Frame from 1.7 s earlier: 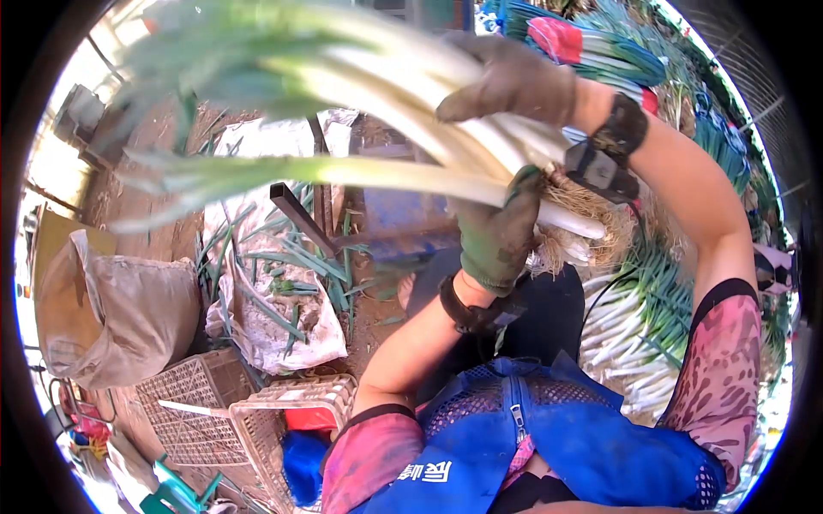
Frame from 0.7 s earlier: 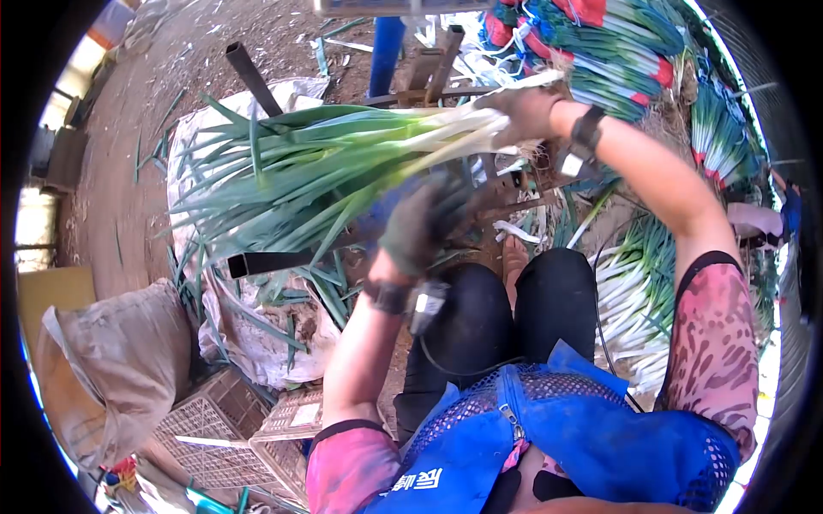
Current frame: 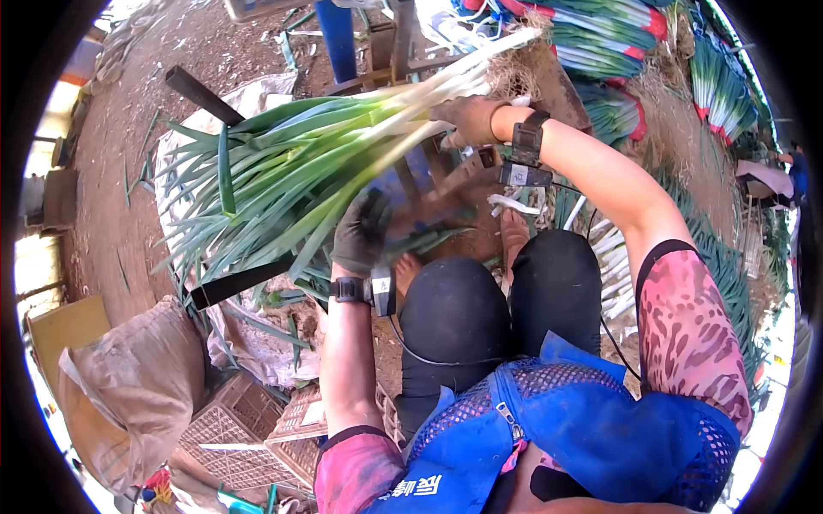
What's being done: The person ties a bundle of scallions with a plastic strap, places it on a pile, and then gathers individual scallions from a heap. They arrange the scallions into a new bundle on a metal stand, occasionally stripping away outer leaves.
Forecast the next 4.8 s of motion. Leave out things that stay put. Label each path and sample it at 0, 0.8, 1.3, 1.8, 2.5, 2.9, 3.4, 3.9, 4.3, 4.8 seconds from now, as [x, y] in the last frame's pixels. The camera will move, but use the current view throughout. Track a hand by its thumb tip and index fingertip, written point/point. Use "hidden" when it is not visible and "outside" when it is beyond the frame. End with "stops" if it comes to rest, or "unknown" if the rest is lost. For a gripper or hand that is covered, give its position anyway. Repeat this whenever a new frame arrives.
bunch of scallions: [354, 141] [365, 132] [360, 142] [375, 138] [381, 128] [389, 135] [387, 140] [392, 133] [406, 129] [409, 124]
single long scallion: hidden hidden [382, 113] [279, 44] [376, 102] stops
left hand: [357, 199]/[366, 190] [337, 180]/[346, 174] [349, 211]/[357, 208] [363, 181]/[337, 137] [402, 173]/[398, 165] [402, 162]/[395, 149] [411, 164]/[406, 150] [401, 164]/[398, 149] [411, 149]/[402, 131] [410, 135]/[395, 123]
right hand: [451, 141]/[432, 113] [457, 77]/[438, 47] [463, 124]/[444, 103] outside [470, 120]/[465, 124] [496, 135]/[489, 148] [452, 122]/[451, 110] [451, 123]/[454, 114] [492, 95]/[486, 83] [370, 105]/[365, 103]

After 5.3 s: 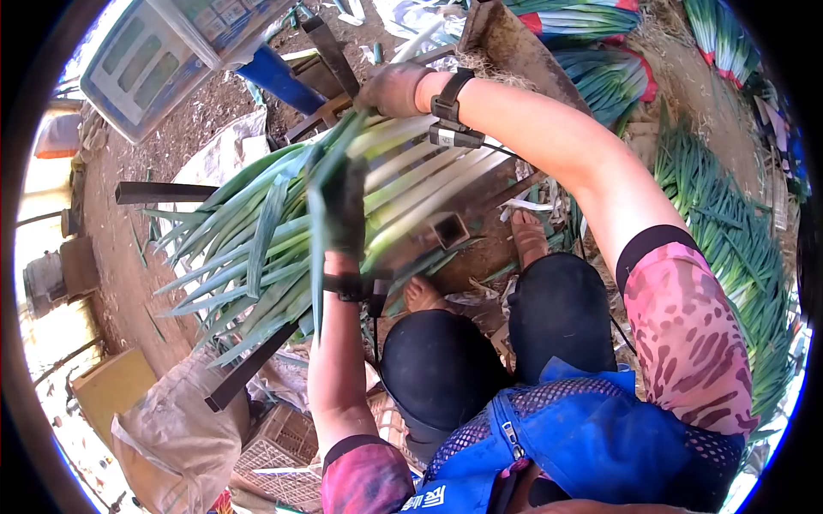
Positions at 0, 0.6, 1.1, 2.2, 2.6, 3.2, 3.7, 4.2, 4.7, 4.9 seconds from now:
bunch of scallions: [350, 190] [350, 190] [350, 190] [346, 186] [349, 185] [341, 198] [354, 212] stops
single long scallion: [350, 126] [200, 228] [269, 237] [322, 141] stops
left hand: [367, 167]/[343, 151] [169, 232]/[185, 206] [238, 232]/[258, 213] [354, 208]/[324, 187] [363, 229]/[329, 191] [357, 239]/[341, 213] [369, 299]/[362, 280] [397, 401]/[396, 364] [570, 305]/[573, 279] [586, 329]/[579, 308]
right hand: [379, 105]/[359, 107] [398, 99]/[395, 82] [408, 107]/[394, 97] [408, 131]/[414, 120] [423, 112]/[429, 102] [446, 176]/[437, 163] [425, 128]/[428, 123] [440, 71]/[432, 76] [433, 21]/outside [418, 37]/outside

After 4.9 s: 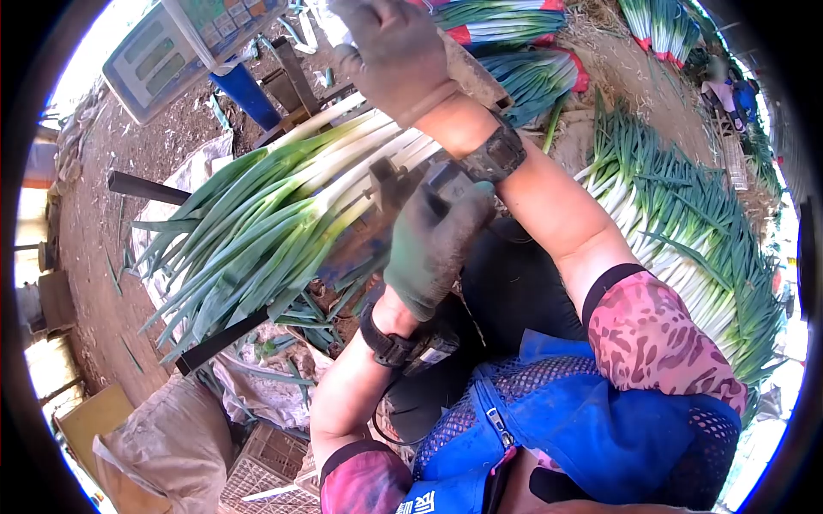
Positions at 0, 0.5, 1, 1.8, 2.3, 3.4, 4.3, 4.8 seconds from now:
left hand: [490, 190]/[486, 188] [492, 214]/[493, 211] [464, 199]/[468, 193] [472, 168]/[475, 170] [297, 190]/[311, 181] [233, 208]/[233, 198] [285, 225]/[294, 217] [369, 249]/[379, 248]
right hand: [346, 30]/outside [343, 58]/[356, 30] [355, 62]/[354, 31] [383, 72]/[376, 53] [388, 177]/[378, 157] [336, 395]/[317, 379] [338, 394]/[319, 393] [336, 396]/[328, 397]

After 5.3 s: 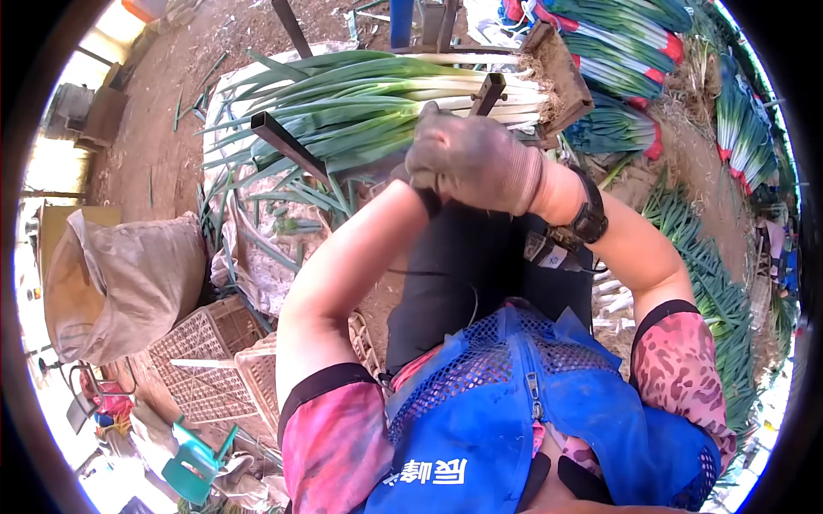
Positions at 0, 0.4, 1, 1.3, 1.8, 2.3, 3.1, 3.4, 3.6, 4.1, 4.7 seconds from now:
bunch of scallions: [386, 100] [386, 100] [386, 100] [386, 100] [386, 100] [386, 100] [386, 100] [386, 100] [386, 100] [426, 81] [415, 99]
left hand: [474, 113]/[480, 121] [473, 112]/[479, 122] [377, 14]/[391, 22] [350, 8]/[366, 4] [362, 4]/[369, 7] [404, 54]/[396, 61] [545, 162]/[560, 179] [562, 186]/[558, 193] [453, 100]/[447, 100] [404, 62]/[396, 56] [407, 68]/[398, 66]
right hand: [425, 173]/[423, 167] [402, 181]/[403, 170] [451, 112]/[442, 96] [419, 130]/[396, 134] [406, 156]/[397, 161] [455, 112]/[444, 122] [527, 51]/[533, 52] [519, 69]/[533, 51] [552, 79]/[558, 73] [482, 81]/[481, 82] [458, 77]/[460, 73]

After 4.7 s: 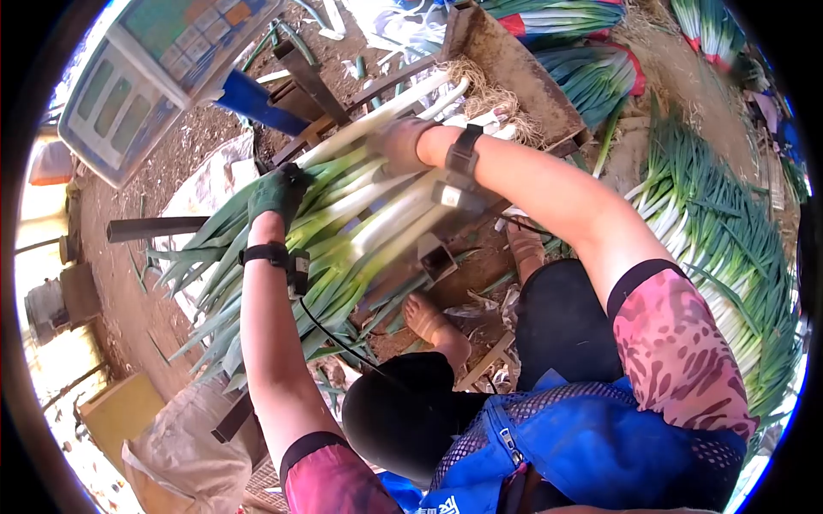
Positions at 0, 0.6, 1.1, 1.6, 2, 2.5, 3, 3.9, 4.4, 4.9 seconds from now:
bunch of scallions: [341, 216] [337, 218] [352, 215] [358, 220] [349, 205] stops
left hand: [308, 178]/[298, 177] [305, 182]/[293, 179] [321, 163]/[311, 170] [322, 173]/[319, 178] [232, 140]/[231, 113] [736, 361]/[725, 343] [703, 311]/[692, 297] [679, 312]/[671, 303] [692, 303]/[690, 299] [700, 307]/[696, 302]
right hand: [376, 173]/[378, 153] [394, 152]/[405, 137] [400, 165]/[397, 146] [420, 170]/[416, 145] [683, 345]/[685, 337] [643, 322]/[646, 320] [715, 301]/[729, 314] [717, 311]/[718, 317] [713, 284]/[718, 298] [706, 311]/[710, 299]

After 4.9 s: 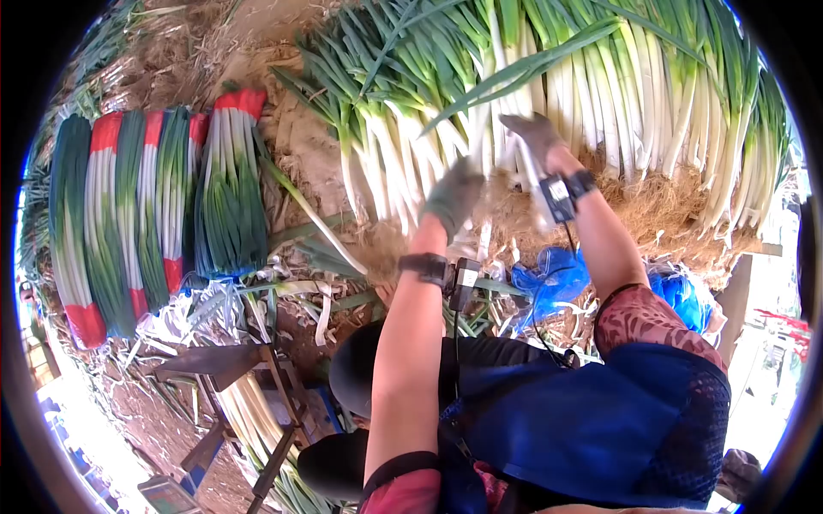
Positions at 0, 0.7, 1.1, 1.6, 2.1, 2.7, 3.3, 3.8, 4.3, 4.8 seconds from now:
bunch of scallions with roots: [388, 135] [383, 141] [394, 142] [393, 145] [394, 147] [398, 149] [383, 166] [380, 164] stops
left hand: [484, 179]/[480, 171] [399, 196]/[393, 201] [409, 190]/[401, 194] [414, 174]/[415, 184] [395, 169]/[403, 177] [395, 192]/[406, 196] [395, 226]/[393, 228] [388, 212]/[383, 218] [381, 199]/[384, 211] [373, 205]/[382, 204]
right hand: [520, 134]/[509, 113] [416, 133]/[447, 124] [418, 154]/[437, 155] [419, 161]/[440, 153] [414, 153]/[421, 156] [440, 136]/[429, 145] [388, 171]/[420, 168] [378, 158]/[407, 171] [385, 160]/[402, 164] [396, 148]/[386, 170]

